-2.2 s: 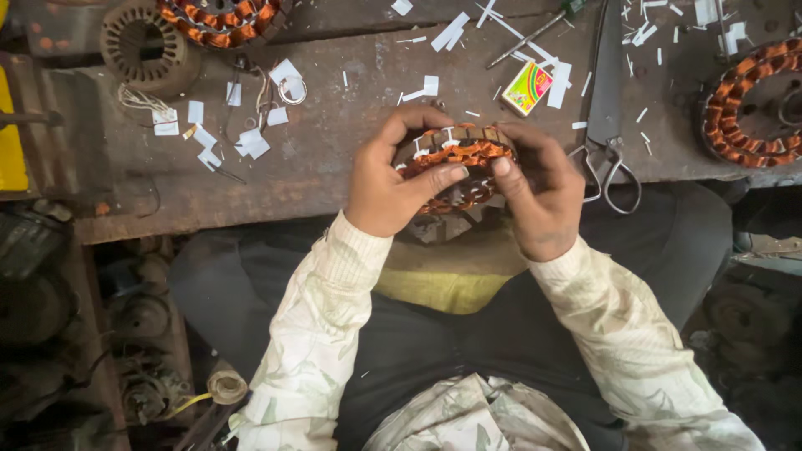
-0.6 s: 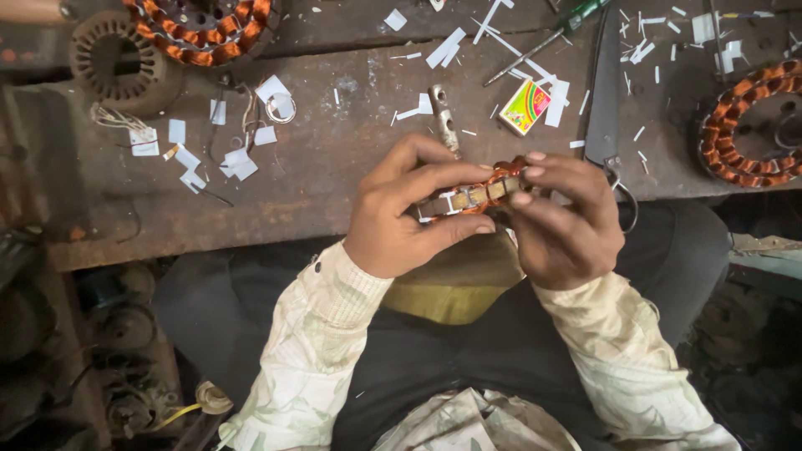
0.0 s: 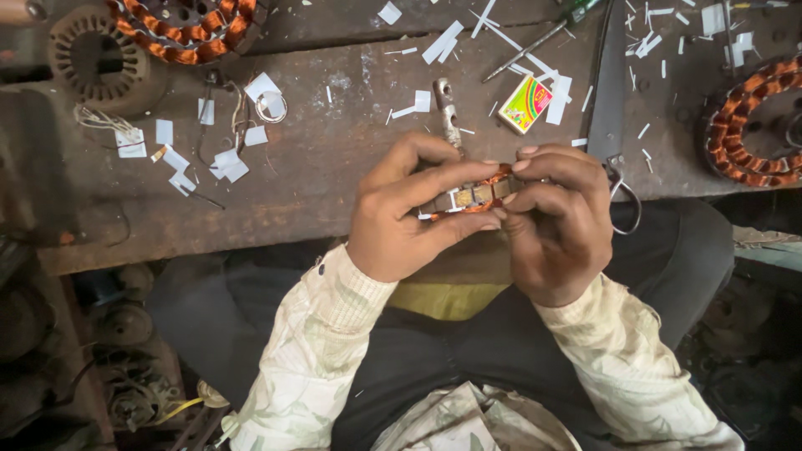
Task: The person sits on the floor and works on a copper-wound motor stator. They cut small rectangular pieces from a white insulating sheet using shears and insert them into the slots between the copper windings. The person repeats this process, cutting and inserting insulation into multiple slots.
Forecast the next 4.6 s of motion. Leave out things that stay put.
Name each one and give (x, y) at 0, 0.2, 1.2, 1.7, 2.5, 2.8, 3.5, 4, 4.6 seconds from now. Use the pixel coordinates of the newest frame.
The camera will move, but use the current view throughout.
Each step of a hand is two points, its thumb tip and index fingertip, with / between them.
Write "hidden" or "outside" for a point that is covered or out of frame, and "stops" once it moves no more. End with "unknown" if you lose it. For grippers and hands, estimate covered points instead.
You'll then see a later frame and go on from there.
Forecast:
copper-wound stator with shaft: (470, 197) (471, 197) (468, 141) (463, 151) (459, 175) (496, 184) (516, 176) (436, 142) (476, 165)
white insulation paper strip: (559, 100) (559, 100) (559, 100) (559, 100) (559, 100) (559, 100) (589, 83) (613, 70) (648, 86)
left hand: (488, 225)/(487, 167) (491, 227)/(486, 166) (462, 163)/(451, 146) (440, 172)/(458, 163) (451, 164)/(437, 146) (459, 174)/(421, 136) (487, 186)/(471, 148) (398, 160)/(373, 118) (446, 176)/(415, 143)
right hand: (492, 195)/(519, 199) (493, 192)/(516, 202) (485, 156)/(494, 150) (481, 162)/(493, 158) (482, 173)/(485, 153) (635, 129)/(644, 94) (618, 112)/(629, 99) (619, 114)/(654, 72) (687, 118)/(707, 91)

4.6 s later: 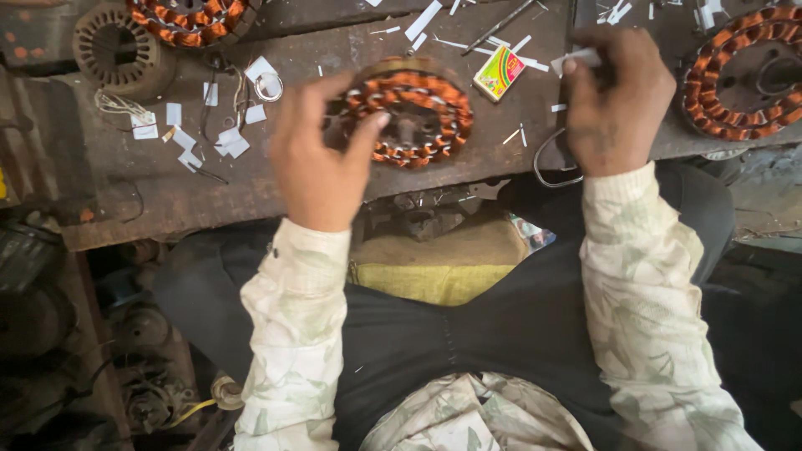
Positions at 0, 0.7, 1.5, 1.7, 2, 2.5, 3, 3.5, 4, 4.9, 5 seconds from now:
copper-wound stator with shaft: (407, 115) (430, 100) (450, 200) stops
large metal shears: (583, 113) (583, 113) (583, 113) (583, 113) (653, 183) (681, 431) (653, 350) (615, 319) (613, 337) (597, 316) (606, 331)
white insulation paper strip: (575, 60) (570, 68) (521, 170) (546, 163) (542, 160) (574, 160) (565, 169) (562, 176) (551, 174) (550, 162) (547, 169)
left hand: (376, 120)/(344, 87) (406, 109)/(385, 58) (497, 176)/(495, 155) (513, 182)/(520, 166) (517, 189)/(524, 168) (573, 202)/(572, 181) (573, 202)/(571, 185) (565, 198)/(562, 185) (561, 199)/(558, 185) (555, 197)/(551, 182) (553, 192)/(551, 178)
right hand: (580, 67)/(587, 40) (577, 72)/(585, 55) (597, 145)/(634, 123) (594, 170)/(639, 135) (607, 202)/(648, 157) (572, 383)/(554, 300) (542, 350)/(549, 283) (539, 343)/(542, 286) (540, 351)/(541, 286) (531, 341)/(536, 282) (536, 351)/(538, 286)

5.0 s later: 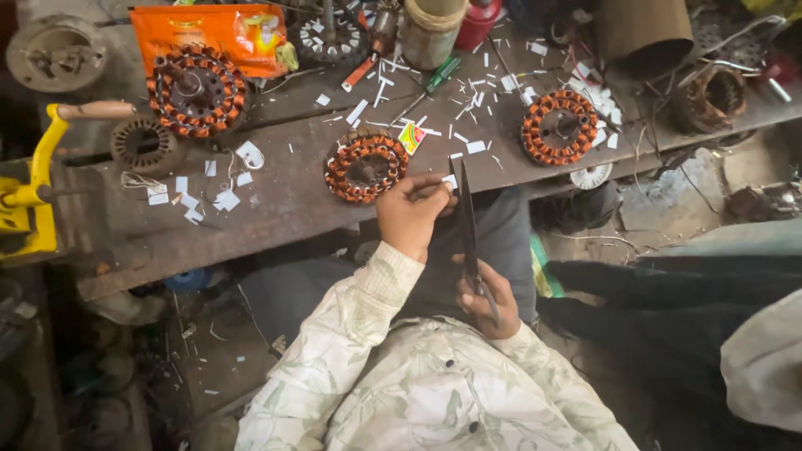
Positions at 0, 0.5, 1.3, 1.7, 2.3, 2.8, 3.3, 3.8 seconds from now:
large metal shears: (469, 236) (466, 227) (467, 219) (458, 224) (505, 161) (471, 152) (437, 94) (437, 94)
white insulation paper strip: (450, 182) (452, 178) (451, 175) (444, 177) (425, 224) (431, 231) (438, 239) (433, 247)
left hand: (444, 186)/(442, 178) (448, 186)/(444, 176) (448, 186)/(443, 174) (441, 185)/(435, 175) (425, 229)/(428, 211) (445, 250)/(445, 243) (437, 246)/(434, 237) (427, 254)/(425, 235)
right hand: (464, 300)/(457, 258) (463, 292)/(456, 254) (463, 296)/(453, 251) (457, 295)/(449, 259) (502, 211)/(520, 180) (483, 205)/(502, 183) (449, 242)/(447, 229) (439, 251)/(443, 233)

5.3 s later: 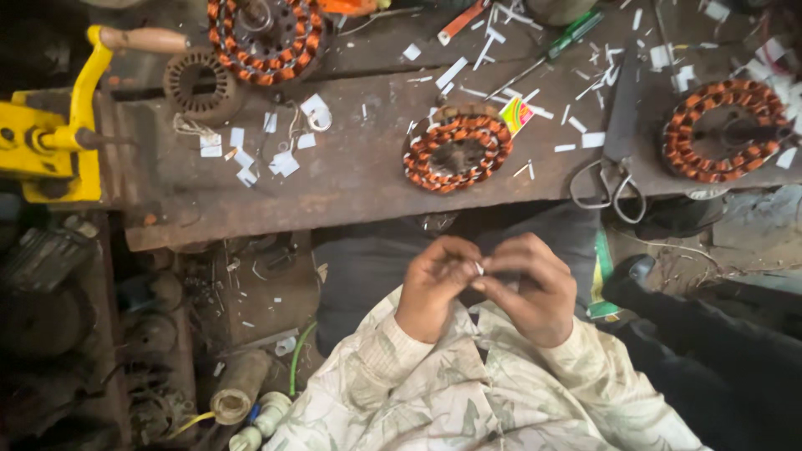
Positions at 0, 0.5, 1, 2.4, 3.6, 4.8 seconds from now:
copper-wound stator with shaft: (457, 149) (457, 149) (457, 149) (503, 131) (499, 89) (505, 83)
white insulation paper strip: (479, 268) (485, 261) (478, 261) (518, 122) (491, 163) (487, 154)
left hand: (472, 265)/(475, 258) (482, 265)/(474, 247) (468, 259)/(469, 253) (478, 146)/(464, 121) (469, 163)/(469, 156) (457, 171)/(471, 153)
right hand: (477, 281)/(492, 264) (495, 267)/(496, 250) (494, 271)/(483, 264) (527, 136)/(531, 114) (499, 168)/(503, 150) (499, 160)/(494, 154)

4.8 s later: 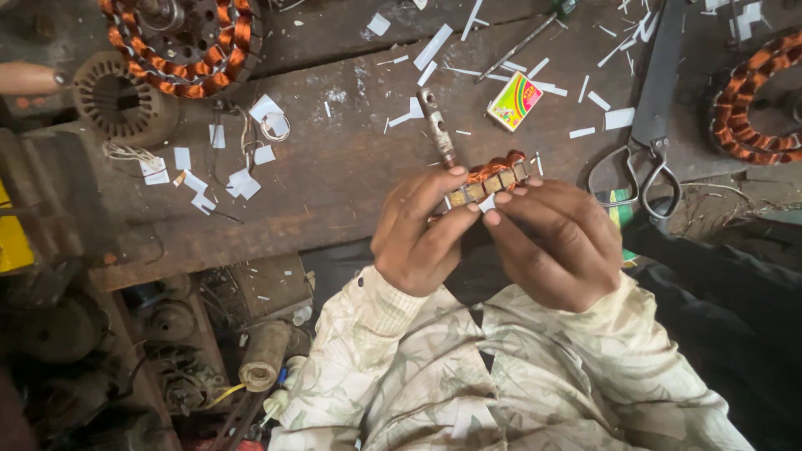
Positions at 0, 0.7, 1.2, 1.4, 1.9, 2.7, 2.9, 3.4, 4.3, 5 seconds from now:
copper-wound stator with shaft: (486, 184) (481, 185) (479, 186) (476, 187) (476, 188) (473, 192) (468, 192) (460, 195) (457, 201) (466, 203)
white insulation paper strip: (487, 204) (486, 210) (487, 206) (481, 201) (479, 198) (481, 205) (476, 203) (476, 194) (485, 219) (469, 216)
left hand: (454, 213)/(467, 205) (456, 206)/(461, 206) (466, 205)/(464, 206) (469, 203)/(464, 204) (465, 207)/(461, 204) (480, 213)/(463, 205) (478, 210)/(458, 203) (474, 205)/(431, 201) (483, 247)/(474, 204) (466, 233)/(458, 201)
right hand: (504, 207)/(494, 210) (492, 213)/(497, 216) (499, 211)/(505, 208) (495, 203)/(491, 200) (497, 205)/(488, 200) (488, 218)/(501, 180) (484, 209)/(498, 183) (485, 201)/(502, 188) (486, 241)/(507, 214) (474, 232)/(499, 208)

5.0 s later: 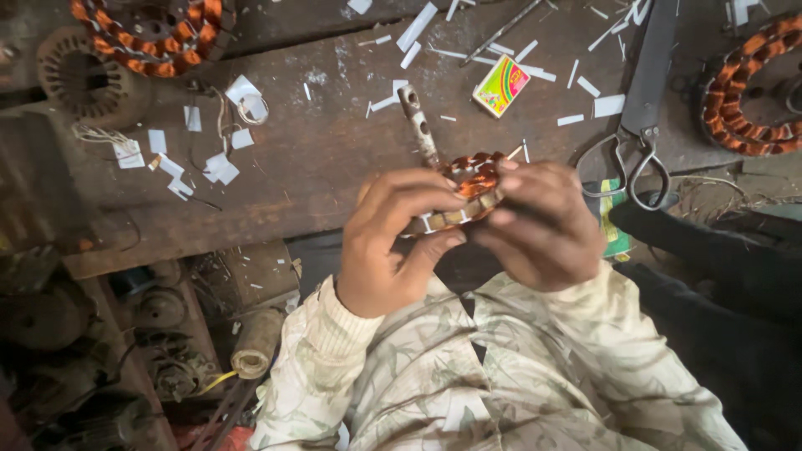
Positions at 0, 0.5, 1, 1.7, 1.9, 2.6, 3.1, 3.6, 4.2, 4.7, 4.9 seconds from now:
copper-wound stator with shaft: (461, 200) (445, 201) (445, 198) (456, 218) (458, 218) (446, 196) (428, 172) (431, 173) (447, 171) stops
white insulation paper strip: (464, 217) (453, 214) (464, 226) (466, 226) (467, 227) (439, 196) (409, 168) (420, 167) hidden hidden hidden
left hand: (461, 234)/(452, 201) (478, 233)/(446, 183) (483, 249)/(460, 200) (484, 246)/(465, 200) (482, 248)/(465, 204) (456, 211)/(429, 168) (431, 181)/(396, 148) (444, 182)/(406, 152) (461, 199)/(429, 188) (442, 184)/(429, 174) (447, 184)/(429, 178)
right hand: (469, 232)/(495, 209) (498, 216)/(505, 199) (493, 222)/(499, 206) (506, 221)/(504, 209) (500, 230)/(501, 214) (489, 225)/(507, 191) (481, 177)/(481, 158) (477, 172)/(479, 169) (477, 184)/(475, 178) stops

